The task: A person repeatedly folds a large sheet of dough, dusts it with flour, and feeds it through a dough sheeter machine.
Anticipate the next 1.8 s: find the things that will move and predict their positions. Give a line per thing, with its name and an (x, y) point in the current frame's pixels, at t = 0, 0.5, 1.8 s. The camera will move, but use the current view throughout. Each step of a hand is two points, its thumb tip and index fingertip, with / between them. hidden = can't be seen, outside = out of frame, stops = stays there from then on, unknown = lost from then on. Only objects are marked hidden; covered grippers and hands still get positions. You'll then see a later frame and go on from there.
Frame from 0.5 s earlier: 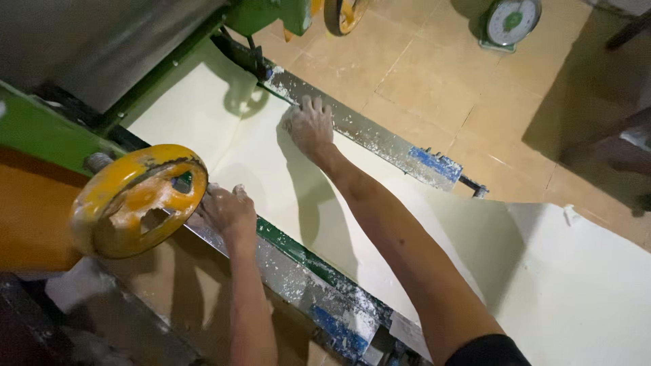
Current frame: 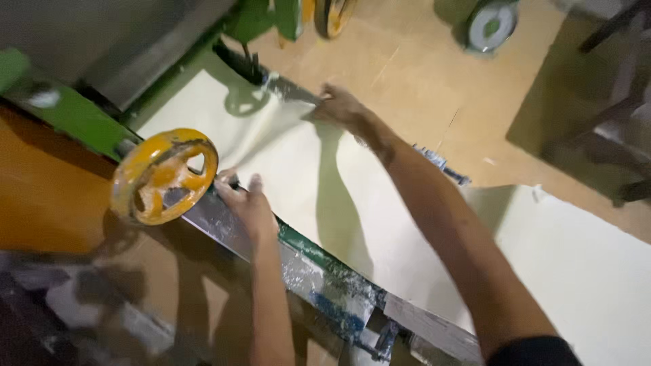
long pale dough sheet: (219, 122) (386, 190) (466, 246)
left hand: (259, 179)/(232, 179) outside outside
right hand: (313, 111)/(308, 108) (637, 177)/(648, 158) outside

